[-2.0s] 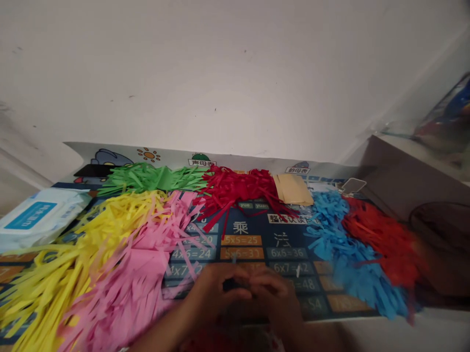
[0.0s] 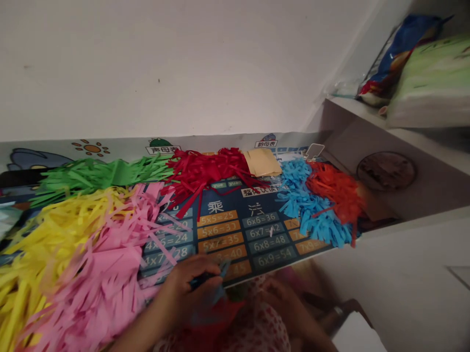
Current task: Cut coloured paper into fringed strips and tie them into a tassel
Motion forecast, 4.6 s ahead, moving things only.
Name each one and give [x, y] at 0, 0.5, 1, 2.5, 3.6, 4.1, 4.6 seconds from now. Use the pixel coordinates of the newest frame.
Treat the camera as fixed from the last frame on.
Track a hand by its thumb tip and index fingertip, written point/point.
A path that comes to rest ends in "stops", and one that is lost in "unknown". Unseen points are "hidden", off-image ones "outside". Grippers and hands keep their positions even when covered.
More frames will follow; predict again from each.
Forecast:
blue paper tassel: [209, 297] [219, 296] hidden [193, 289] hidden hidden hidden
white string: hidden [286, 271] [307, 257] [220, 248] hidden [304, 215] [304, 215]
left hand: [223, 274]/[224, 281] [233, 299]/[229, 304] [226, 278]/[228, 278] [197, 253]/[200, 249] unknown
right hand: [258, 292]/[257, 299] [379, 239]/[377, 235] [348, 221]/[343, 231] [232, 249]/[230, 253] unknown

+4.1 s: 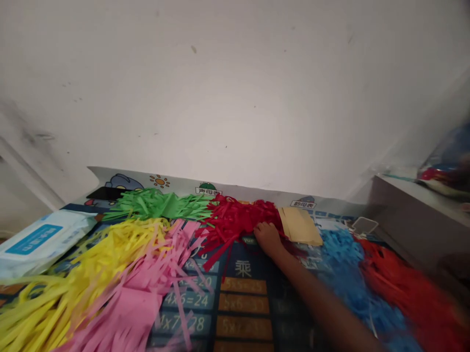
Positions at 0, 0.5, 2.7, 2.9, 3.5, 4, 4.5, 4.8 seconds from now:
red fringed paper sheet: [244, 215] [245, 215] [248, 316] [258, 328] [247, 309] [247, 310] [249, 309] [252, 305]
right hand: [256, 231]/[256, 231] [256, 227]/[255, 227] [328, 287]/[298, 275] [324, 326]/[316, 296] [262, 300]/[260, 304] [260, 299]/[259, 304] [269, 324]/[255, 311] [271, 315]/[259, 300]

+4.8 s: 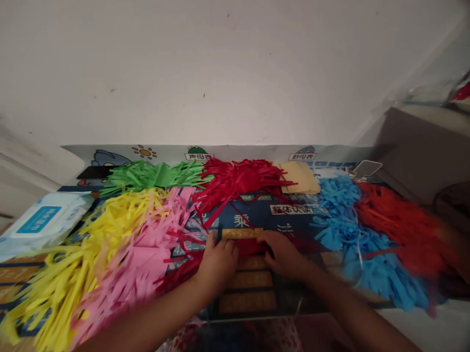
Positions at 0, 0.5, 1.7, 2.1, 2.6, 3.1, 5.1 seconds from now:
red fringed paper sheet: [248, 248] [242, 245] [241, 244] [244, 242] [244, 241] [245, 242] [242, 268]
left hand: [235, 255]/[234, 255] [228, 242]/[225, 252] [232, 243]/[232, 248] [228, 244]/[228, 248] [228, 240]/[232, 242] [238, 243]/[237, 246] [241, 264]/[247, 259]
right hand: [265, 253]/[254, 244] [259, 239]/[263, 245] [254, 242]/[253, 239] [262, 239]/[263, 243] [262, 237]/[263, 237] [251, 239]/[252, 239] [240, 260]/[246, 263]

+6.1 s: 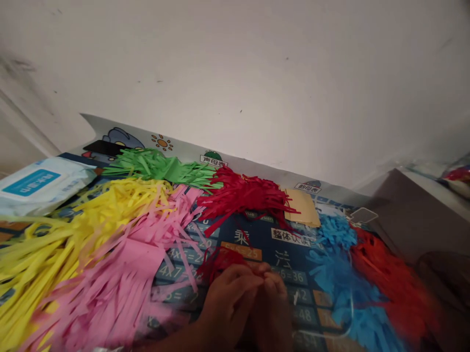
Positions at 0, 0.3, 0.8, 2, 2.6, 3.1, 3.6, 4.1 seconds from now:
red fringed paper sheet: [234, 266] [226, 268] [235, 256] [218, 303] [226, 307] [225, 321] [226, 320] [227, 305]
left hand: [253, 285]/[263, 284] [256, 287]/[263, 286] [252, 285]/[255, 293] [237, 263]/[241, 269] [243, 271]/[246, 274] [242, 286]/[245, 290] [241, 290]/[242, 294] [246, 295]/[250, 291]
right hand: [265, 280]/[261, 280] [265, 282]/[262, 281] [258, 281]/[259, 290] [306, 230]/[300, 225] [261, 271]/[258, 268] [250, 288]/[248, 287] [251, 293]/[250, 287] [258, 293]/[255, 297]

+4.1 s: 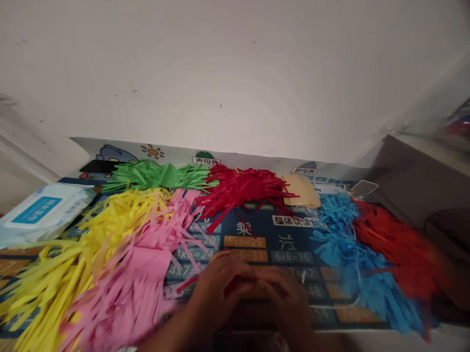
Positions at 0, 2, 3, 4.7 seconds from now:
white string: [358, 282] [349, 281] [248, 275] hidden
red fringed paper sheet: [231, 293] [235, 278] [227, 308] hidden
pink fringed paper sheet: [148, 263] hidden hidden [142, 274]
left hand: [248, 282]/[251, 277] [248, 279]/[246, 276] [239, 270]/[236, 271] [157, 249]/[160, 253]
right hand: [261, 278]/[258, 282] [348, 235]/[339, 240] [250, 275]/[245, 283] unknown

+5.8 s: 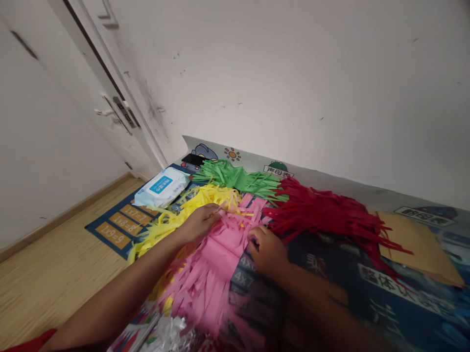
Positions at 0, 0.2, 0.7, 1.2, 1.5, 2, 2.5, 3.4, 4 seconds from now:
pink fringed paper sheet: [222, 250] [222, 249] [222, 251] [225, 251] [218, 254] [224, 262] [220, 258] [221, 263] [206, 162]
left hand: [225, 211]/[225, 220] [226, 208]/[219, 220] [220, 212]/[209, 222] [219, 209]/[217, 210] [251, 259]/[248, 252] [247, 240]/[249, 244] [234, 226]/[229, 227] [223, 255]/[221, 231] [210, 129]/[206, 130]
right hand: [254, 241]/[248, 239] [251, 242]/[242, 233] [251, 242]/[244, 232] [257, 224]/[256, 231] [258, 221]/[255, 222] [262, 214]/[259, 214] [239, 261]/[232, 246] [225, 285]/[218, 234] [223, 283]/[222, 262]

